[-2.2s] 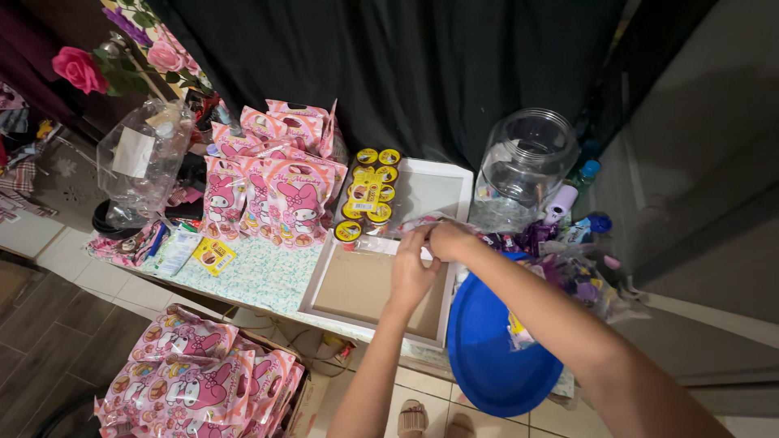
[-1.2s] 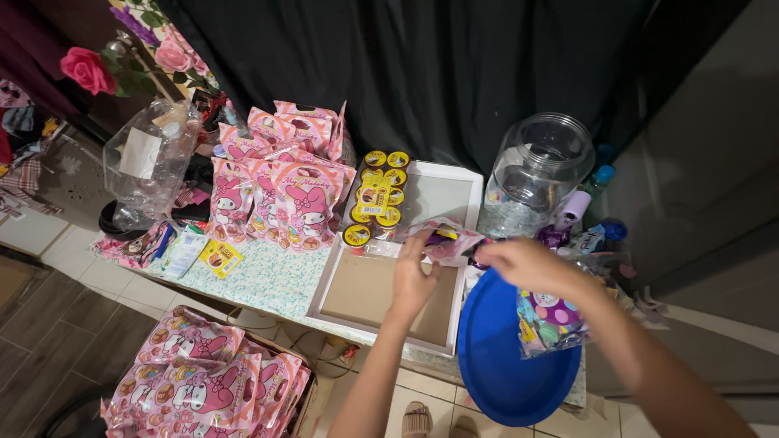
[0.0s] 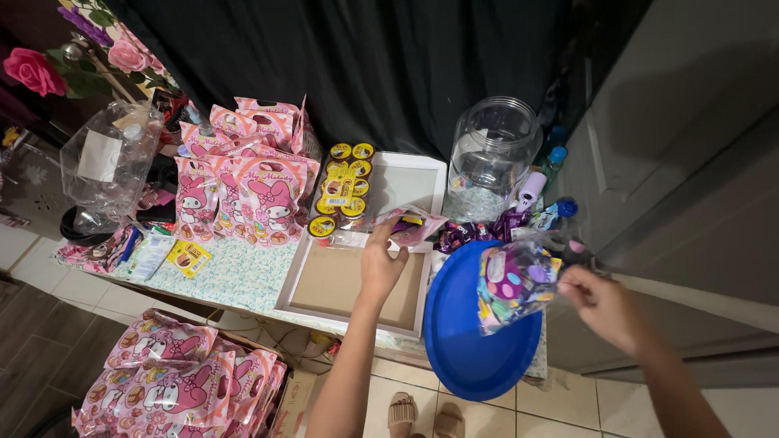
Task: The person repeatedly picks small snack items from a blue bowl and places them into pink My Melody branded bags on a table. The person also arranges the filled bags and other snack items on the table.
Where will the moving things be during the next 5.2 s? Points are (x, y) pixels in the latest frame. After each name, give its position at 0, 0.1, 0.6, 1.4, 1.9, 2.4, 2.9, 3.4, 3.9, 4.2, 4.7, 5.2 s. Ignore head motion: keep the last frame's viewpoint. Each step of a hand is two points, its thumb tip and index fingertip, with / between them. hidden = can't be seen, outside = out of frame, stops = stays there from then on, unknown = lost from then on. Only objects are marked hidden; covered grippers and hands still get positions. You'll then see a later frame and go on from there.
pink My Melody bag: (409, 227) (410, 229) (412, 225) (414, 229) (414, 229) (414, 229) (414, 229) (414, 229) (414, 229) (414, 229) (409, 223) (393, 219)
clear polka-dot snack bag: (523, 280) (520, 278) (522, 279) (521, 285) (516, 293) (518, 294) (513, 288) (511, 296) (512, 298) (524, 287) stops
bunch of blue snack packets: hidden hidden hidden hidden hidden (525, 257) (530, 222) (521, 241) (513, 257) (554, 220) (499, 221) (443, 181)
left hand: (404, 249)/(396, 216) (408, 252)/(400, 221) (426, 268)/(431, 256) (485, 273)/(483, 234) (494, 271)/(500, 239) (483, 273)/(484, 245) (479, 275)/(479, 241) (486, 274)/(488, 243) (497, 270)/(499, 242) (489, 262)/(490, 249) (413, 250)/(410, 241) (385, 232)/(389, 203)
right hand: (561, 288)/(561, 285) (550, 289)/(550, 283) (537, 283)/(534, 275) (566, 259)/(543, 247) (515, 280)/(492, 253) (529, 260)/(511, 238) (556, 203)/(525, 205) (505, 274)/(500, 264) (513, 259)/(512, 250) (567, 200)/(559, 202) (497, 187)/(486, 188) (434, 164)/(429, 156)

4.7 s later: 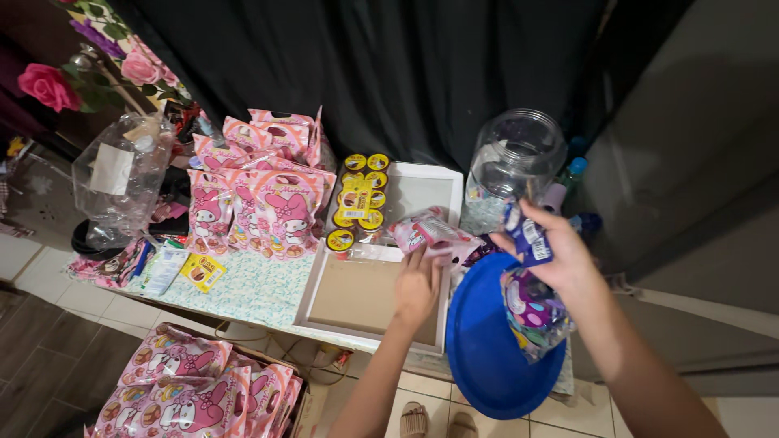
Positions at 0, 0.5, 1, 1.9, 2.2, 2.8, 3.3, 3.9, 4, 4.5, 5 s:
pink My Melody bag: (432, 237) (424, 238) (391, 285) (388, 280) (390, 276) (389, 276) (406, 225) (414, 157) (415, 157) (422, 164) (420, 203)
bunch of blue snack packets: (528, 236) (472, 197) (398, 276) (390, 280) (396, 275) (399, 265) (413, 221) (416, 162) (417, 164) (424, 174) (425, 208)
left hand: (436, 264)/(432, 254) (414, 250)/(416, 220) (392, 302)/(392, 271) (390, 295)/(387, 267) (390, 292)/(389, 265) (389, 288)/(389, 262) (397, 218)/(397, 203) (406, 172)/(404, 151) (405, 174)/(405, 154) (416, 183)/(413, 162) (416, 225)/(413, 195)
right hand: (526, 202)/(514, 202) (463, 180)/(457, 172) (400, 281)/(402, 268) (388, 254)/(389, 248) (407, 239)/(396, 229) (401, 266)/(404, 251) (524, 145)/(514, 140) (505, 187)/(488, 193) (501, 196)/(484, 204) (505, 211)/(498, 218) (527, 154)/(521, 151)

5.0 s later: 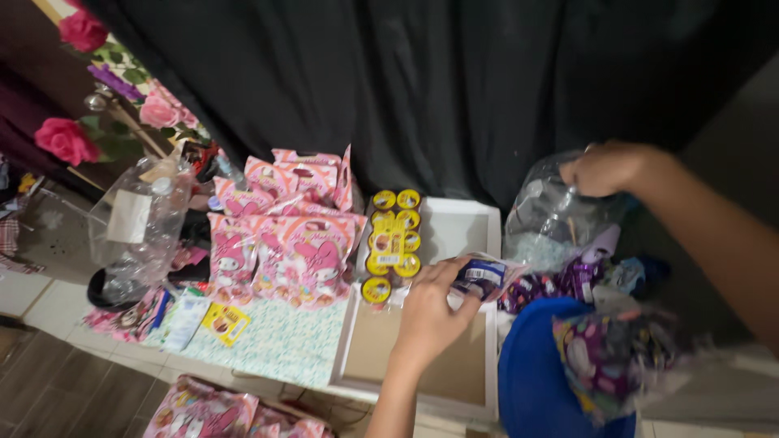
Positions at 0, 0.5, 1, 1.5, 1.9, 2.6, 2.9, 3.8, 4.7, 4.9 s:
pink My Melody bag: (484, 277) (444, 375) (439, 381) (434, 380) (434, 375) (432, 356) (433, 336) (437, 332) (429, 350) (426, 350)
left hand: (472, 294)/(466, 259) (435, 375)/(430, 340) (426, 390)/(429, 353) (418, 392)/(425, 356) (421, 390)/(423, 354) (429, 348)/(411, 301) (416, 325)/(412, 314) (424, 298)/(415, 306) (416, 330)/(405, 331) (410, 327)/(393, 332)
right hand: (577, 198)/(567, 192) (452, 383)/(439, 357) (443, 412)/(433, 371) (447, 410)/(436, 375) (451, 394)/(441, 372) (446, 346)/(439, 314) (449, 320)/(451, 314) (430, 301)/(438, 293) (456, 338)/(464, 330) (467, 336)/(473, 326)

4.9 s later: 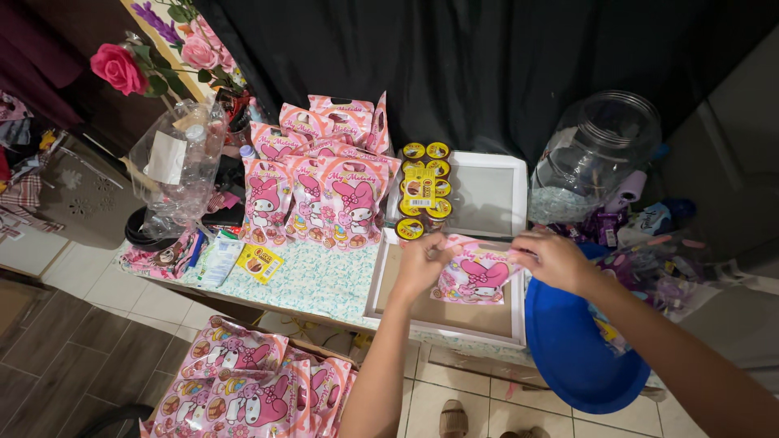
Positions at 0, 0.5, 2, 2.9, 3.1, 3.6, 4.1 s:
left hand: (459, 250)/(442, 256) (444, 262)/(431, 234) (473, 263)/(477, 255) (451, 268)/(447, 260) (445, 270)/(442, 261) (447, 264)/(447, 255) (450, 256)/(436, 231)
right hand: (511, 260)/(516, 253) (501, 259)/(502, 253) (482, 264)/(486, 261) (504, 262)/(509, 258) (515, 260)/(517, 255) (526, 260)/(526, 254) (501, 248)/(505, 242)

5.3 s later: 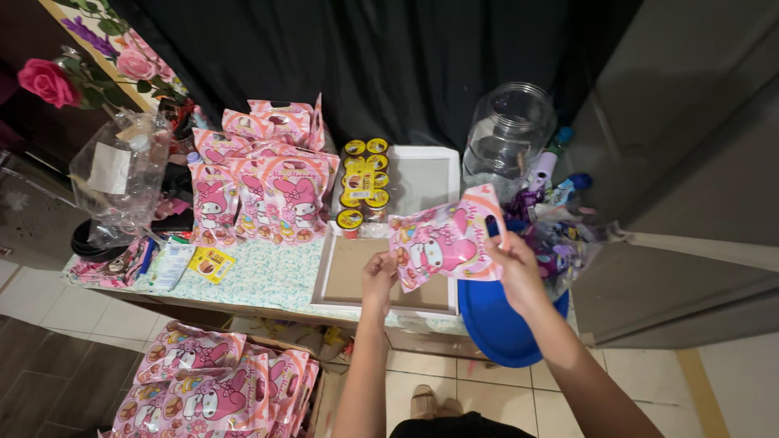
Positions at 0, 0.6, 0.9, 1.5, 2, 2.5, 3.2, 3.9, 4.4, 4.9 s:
pink My Melody bag: (446, 242) (444, 248) (448, 248) (448, 256) (449, 243) (395, 215) (241, 217) (249, 227) (256, 225) (264, 233)
left hand: (394, 256)/(397, 253) (387, 262)/(394, 262) (393, 264)/(396, 265) (387, 257)/(396, 263) (384, 252)/(395, 253) (358, 264)/(365, 267) (246, 273)/(248, 270) (258, 268)/(264, 270) (259, 268)/(263, 267) (260, 255)/(237, 228)
right hand: (489, 248)/(490, 246) (485, 246)/(487, 246) (492, 251)/(493, 251) (483, 251)/(485, 251) (490, 232)/(492, 233) (432, 199)/(434, 198) (249, 189)/(251, 182) (240, 205)/(245, 197) (258, 209)/(256, 192) (264, 217)/(260, 204)

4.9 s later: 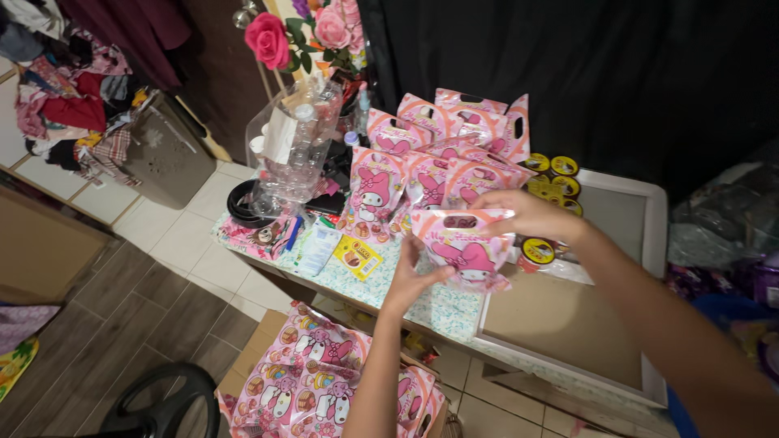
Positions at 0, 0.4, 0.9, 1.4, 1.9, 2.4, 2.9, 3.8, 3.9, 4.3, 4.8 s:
pink My Melody bag: (464, 248) (519, 255) (618, 281) (588, 281) (625, 309) stops
clear polka-dot snack bag: (761, 353) (761, 353) (761, 353) (761, 353) (766, 355) (735, 356) (744, 367) outside outside outside outside
small blue snack packet: hidden hidden hidden hidden hidden hidden hidden outside outside outside (646, 237)
small blue snack packet: hidden hidden hidden hidden hidden hidden hidden outside outside outside (703, 276)
left hand: (450, 270)/(418, 230) (505, 256)/(504, 247) (606, 294)/(589, 265) (581, 290)/(552, 259) outside outside outside outside outside (756, 313)/(752, 303) (631, 237)/(630, 227)
right hand: (484, 235)/(472, 216) (566, 240)/(561, 215) (622, 310)/(621, 287) (596, 302)/(609, 268) outside outside outside outside outside outside (714, 266)/(707, 261)

